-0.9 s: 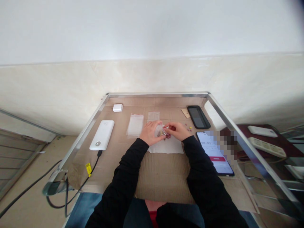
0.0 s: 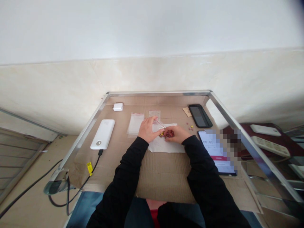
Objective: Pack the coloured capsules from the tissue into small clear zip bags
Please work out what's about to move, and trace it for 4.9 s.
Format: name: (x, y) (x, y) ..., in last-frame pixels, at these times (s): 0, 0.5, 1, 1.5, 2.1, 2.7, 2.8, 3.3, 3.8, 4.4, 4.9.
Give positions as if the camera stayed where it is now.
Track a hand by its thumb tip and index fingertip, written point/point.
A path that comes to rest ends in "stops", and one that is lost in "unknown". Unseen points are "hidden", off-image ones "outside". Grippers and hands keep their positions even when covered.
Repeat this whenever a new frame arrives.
left hand: (162, 130)/(158, 118) (163, 130)/(158, 118) (165, 131)/(160, 118) (164, 131)/(159, 117) (162, 126)/(157, 116) (159, 123)/(153, 115) (160, 124)/(156, 118) (159, 122)/(160, 123) (159, 121)/(160, 124) (159, 121)/(160, 124) (161, 123)/(159, 127)
right hand: (166, 140)/(165, 136) (167, 131)/(169, 130) (164, 124)/(165, 123) (163, 127)/(164, 128) (165, 123)/(166, 117) (163, 127)/(164, 129) (163, 125)/(165, 128) (165, 122)/(164, 125) (166, 120)/(166, 125) (165, 122)/(165, 126) (164, 125)/(164, 128)

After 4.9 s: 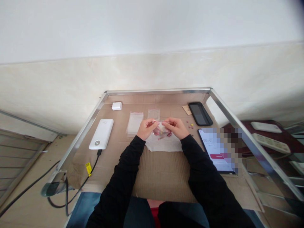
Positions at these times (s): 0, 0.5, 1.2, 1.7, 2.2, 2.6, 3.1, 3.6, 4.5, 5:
small clear zip bag: (161, 129) (160, 130) (160, 129) (160, 129) (160, 126) (155, 120) (169, 114) (166, 115) stops
left hand: (160, 122)/(159, 125) (162, 125)/(160, 128) (161, 124)/(159, 127) (159, 123)/(158, 125) (154, 118)/(157, 121) (148, 114)/(152, 115) (153, 117)/(152, 115) (144, 116)/(134, 109) (143, 118)/(132, 111) (142, 117)/(131, 109)
right hand: (163, 124)/(164, 126) (162, 125)/(161, 126) (162, 123)/(164, 127) (163, 122)/(167, 129) (167, 119)/(168, 127) (160, 128)/(162, 128) (173, 118)/(173, 117) (170, 118)/(170, 117) (174, 116)/(174, 114) (175, 116)/(174, 114)

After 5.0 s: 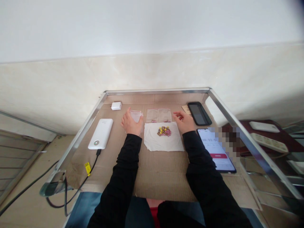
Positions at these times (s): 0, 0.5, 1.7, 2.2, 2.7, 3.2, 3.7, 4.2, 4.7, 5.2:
small clear zip bag: (136, 118) (154, 124) (157, 127) stops
left hand: (141, 117)/(130, 108) (158, 130)/(157, 113) (164, 132)/(159, 119) stops
right hand: (174, 115)/(173, 114) (160, 125)/(160, 126) (165, 130)/(167, 130) (164, 132)/(166, 131) (165, 131)/(167, 132) (165, 132)/(167, 132) (165, 133)/(166, 133) (166, 129)/(167, 129) (168, 126)/(168, 126) (169, 128)/(168, 127)

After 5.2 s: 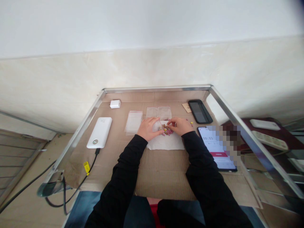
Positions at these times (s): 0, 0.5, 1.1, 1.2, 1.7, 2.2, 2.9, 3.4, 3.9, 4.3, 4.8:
right hand: (169, 126)/(168, 125) (168, 126)/(168, 125) (165, 127)/(164, 126) (166, 127)/(167, 126) (166, 131)/(167, 130) (165, 132)/(167, 131) (166, 126)/(167, 126) (164, 126)/(165, 125) (167, 129)/(168, 125) (167, 130)/(168, 127) (167, 129)/(169, 129)

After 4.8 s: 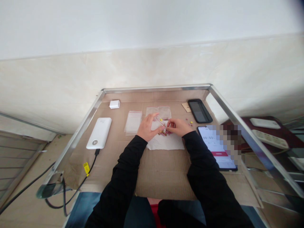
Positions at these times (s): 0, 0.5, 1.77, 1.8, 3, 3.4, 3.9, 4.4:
left hand: (164, 128)/(159, 114) (162, 126)/(159, 114) (167, 133)/(163, 118) (167, 133)/(163, 118) (154, 116)/(153, 120) (153, 117)/(152, 122) (154, 118)/(154, 123) (157, 119)/(157, 125)
right hand: (167, 128)/(168, 128) (168, 128)/(169, 128) (163, 124)/(164, 126) (163, 125)/(163, 126) (165, 118)/(167, 124) (165, 118)/(167, 126) (164, 118)/(164, 125) (163, 120)/(162, 125)

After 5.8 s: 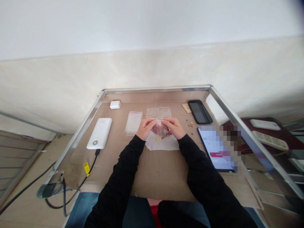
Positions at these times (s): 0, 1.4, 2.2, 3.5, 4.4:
small clear zip bag: (159, 127) (165, 112) stops
small clear zip bag: hidden (138, 118) (137, 118) (154, 124) (151, 122)
left hand: (158, 120)/(158, 127) (144, 118)/(137, 111) (143, 119)/(136, 111) (159, 131)/(160, 116) (157, 127)/(153, 111)
right hand: (161, 121)/(163, 128) (168, 118)/(167, 116) (169, 118)/(172, 112) (160, 124)/(160, 125) (162, 123)/(162, 121)

